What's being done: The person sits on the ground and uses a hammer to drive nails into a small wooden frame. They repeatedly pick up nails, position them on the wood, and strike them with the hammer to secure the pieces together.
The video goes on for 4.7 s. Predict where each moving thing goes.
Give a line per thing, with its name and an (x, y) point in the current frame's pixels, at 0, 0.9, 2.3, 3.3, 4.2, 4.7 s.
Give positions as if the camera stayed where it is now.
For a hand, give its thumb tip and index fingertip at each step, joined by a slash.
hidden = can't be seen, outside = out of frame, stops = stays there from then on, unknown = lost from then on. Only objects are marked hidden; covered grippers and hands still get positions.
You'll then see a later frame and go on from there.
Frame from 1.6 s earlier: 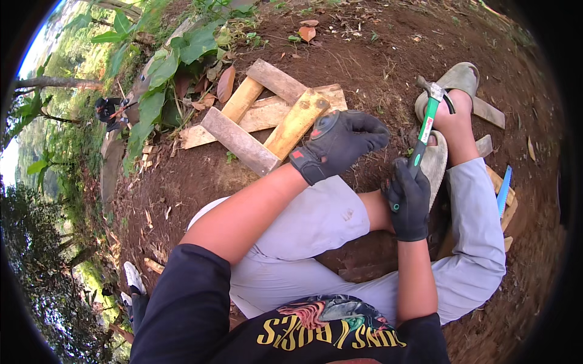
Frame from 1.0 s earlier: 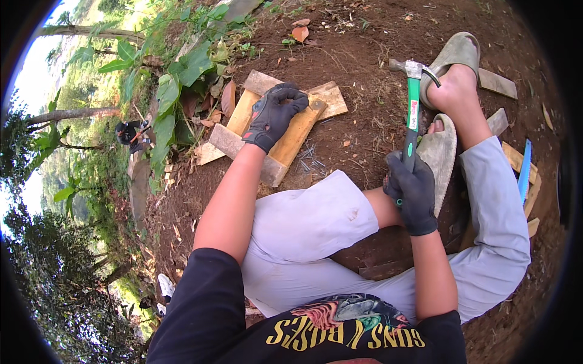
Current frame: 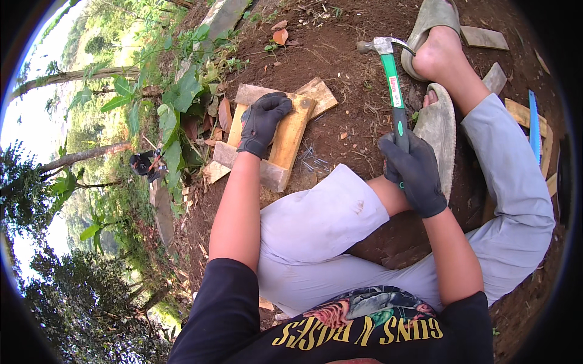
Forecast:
green-handled claw hammer: (395, 93) (392, 94) (385, 92) (385, 92) (373, 100) (333, 117)
small metal nail: hidden hidden hidden hidden (290, 110) (306, 102)
left hand: (289, 106)/(285, 103) (288, 107)/(286, 104) (284, 109)/(281, 106) (286, 110)/(287, 103) (300, 111)/(297, 105) (306, 112)/(300, 104)
right hand: (384, 143)/(388, 149) (383, 142)/(386, 151) (376, 144)/(381, 150) (377, 143)/(380, 148) (377, 152)/(384, 158) (360, 160)/(366, 145)

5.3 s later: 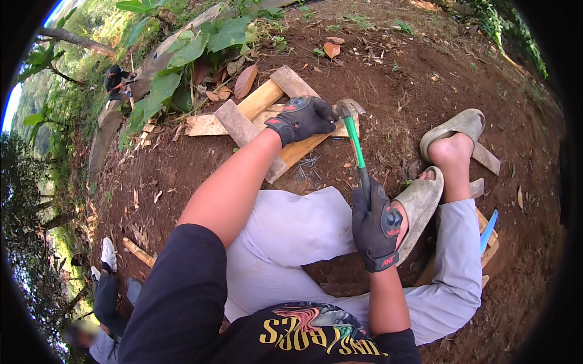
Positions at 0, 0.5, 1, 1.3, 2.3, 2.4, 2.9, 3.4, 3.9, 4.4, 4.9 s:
green-handled claw hammer: (356, 147) (350, 150) (373, 148) (356, 150) (354, 153) (376, 148) (410, 155) (378, 157) (354, 153) (378, 146) (420, 147)
left hand: (331, 131)/(325, 124) (331, 130)/(324, 123) (323, 130)/(325, 115) (321, 164)/(294, 125) (313, 153)/(298, 128) (311, 153)/(296, 128) (308, 151)/(293, 128) (312, 152)/(301, 127) (311, 151)/(300, 127) stops
right hand: (360, 192)/(368, 180) (356, 197)/(361, 187) (364, 191)/(371, 179) (358, 194)/(363, 183) (363, 193)/(368, 185) (371, 192)/(376, 182) (379, 196)/(387, 188) (365, 196)/(373, 188) (360, 196)/(369, 193) (369, 195)/(377, 188) (379, 196)/(387, 192)

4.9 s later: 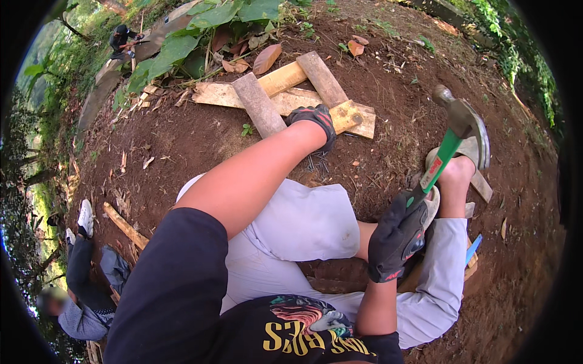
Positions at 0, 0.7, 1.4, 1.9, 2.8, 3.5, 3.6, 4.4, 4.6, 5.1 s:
green-handled claw hammer: (440, 162) (370, 148) (407, 123) (379, 151) (413, 156) (421, 217) (436, 225) (418, 230) (437, 231) (415, 221)
square wooden frame: (299, 106) (304, 104) (304, 103) (300, 102) (361, 90) (382, 151) (381, 149) (398, 165) (365, 147) (397, 163)
left hand: (322, 139)/(319, 116) (326, 138)/(324, 117) (328, 138)/(321, 115) (335, 130)/(323, 108) (349, 78)/(352, 58) (392, 166)/(379, 117) (390, 169)/(381, 123) (391, 176)/(388, 134) stops
right hand: (395, 200)/(400, 197) (373, 188)/(377, 192) (381, 161)/(390, 161) (375, 179)/(378, 185) (392, 184)/(388, 190) (400, 269)/(417, 248) (400, 271)/(420, 250) (387, 276)/(413, 254) (401, 284)/(431, 263) (389, 271)/(413, 249)

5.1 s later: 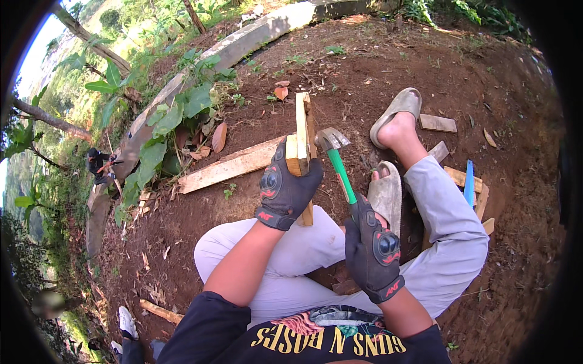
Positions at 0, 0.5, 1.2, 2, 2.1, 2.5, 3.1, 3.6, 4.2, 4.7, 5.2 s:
green-handled claw hammer: (344, 181) (366, 169) (364, 178) (378, 161) (365, 162) (334, 173) (350, 160) (343, 168) (334, 171) (358, 151) (293, 168)
square wooden frame: (303, 155) (302, 156) (302, 155) (286, 156) (287, 155) (283, 157) (284, 155) (282, 154) (280, 156) (274, 155) (270, 157)
left hand: (313, 163)/(297, 144) (313, 166)/(295, 144) (284, 155)/(273, 137) (275, 156)/(267, 140) (273, 156)/(269, 143) (268, 152)/(270, 139) (266, 150)/(269, 133) (264, 151)/(268, 146) (248, 147)/(264, 140) (271, 144)/(266, 147) (249, 142)/(255, 143)
right hand: (354, 227)/(360, 201) (357, 220)/(366, 194) (357, 220)/(362, 193) (362, 209)/(370, 183) (358, 209)/(364, 187) (355, 203)/(350, 191) (359, 197)/(356, 180) (352, 202)/(343, 190) (345, 200)/(334, 191) (352, 188)/(337, 179) (312, 191)/(299, 187)

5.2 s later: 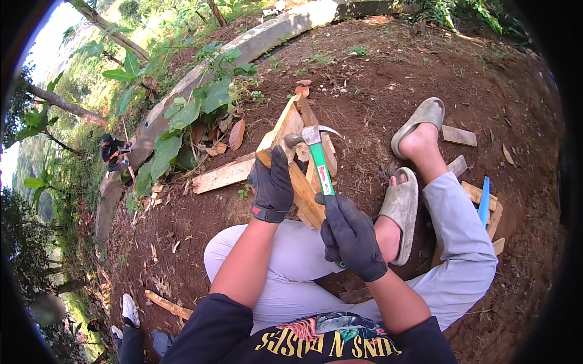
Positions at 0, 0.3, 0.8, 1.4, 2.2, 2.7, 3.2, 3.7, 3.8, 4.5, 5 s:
green-handled claw hammer: (323, 176) (325, 173) (360, 156) (360, 165) (324, 186) (343, 174) (357, 177) (363, 159) (361, 163) (362, 160) (354, 165)
left hand: (279, 144)/(285, 144) (268, 145)/(287, 144) (255, 146)/(273, 137) (246, 137)/(280, 135) (259, 133)/(287, 137) (248, 134)/(277, 135) (259, 133)/(283, 135) (313, 141)/(300, 137) (316, 145)/(306, 144) (330, 154)/(307, 124) (323, 152)/(308, 129)
right hand: (341, 203)/(328, 196) (341, 202)/(330, 195) (358, 191)/(345, 181) (360, 205)/(354, 191) (338, 221)/(341, 208) (339, 214)/(344, 193) (341, 215)/(347, 193) (360, 192)/(364, 183) (361, 192)/(363, 186) (353, 203)/(361, 181) (350, 207)/(358, 184)

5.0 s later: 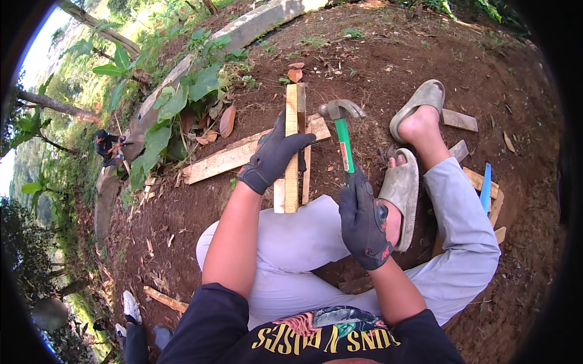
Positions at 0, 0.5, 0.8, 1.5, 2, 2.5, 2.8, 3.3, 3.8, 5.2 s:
green-handled claw hammer: (345, 150) (371, 141) (356, 140) (345, 151) (368, 130) (350, 118) (318, 133) (318, 131) (316, 133) (328, 127)
square wooden frame: (294, 148) (287, 150) (286, 148) (293, 146) (291, 138) (330, 151) stops
left hand: (311, 137)/(295, 113) (308, 135)/(302, 127) (292, 136)/(291, 130) (300, 131)/(294, 130) (258, 124)/(264, 126) (314, 149)/(302, 153) stops
right hand: (343, 194)/(350, 170) (351, 191)/(361, 166) (342, 190)/(352, 164) (343, 186)/(349, 168) (365, 169)/(367, 158) (356, 152)/(356, 144) (332, 148)/(336, 145) (329, 154)/(335, 150) (328, 156)/(335, 155) (329, 158)/(332, 148)

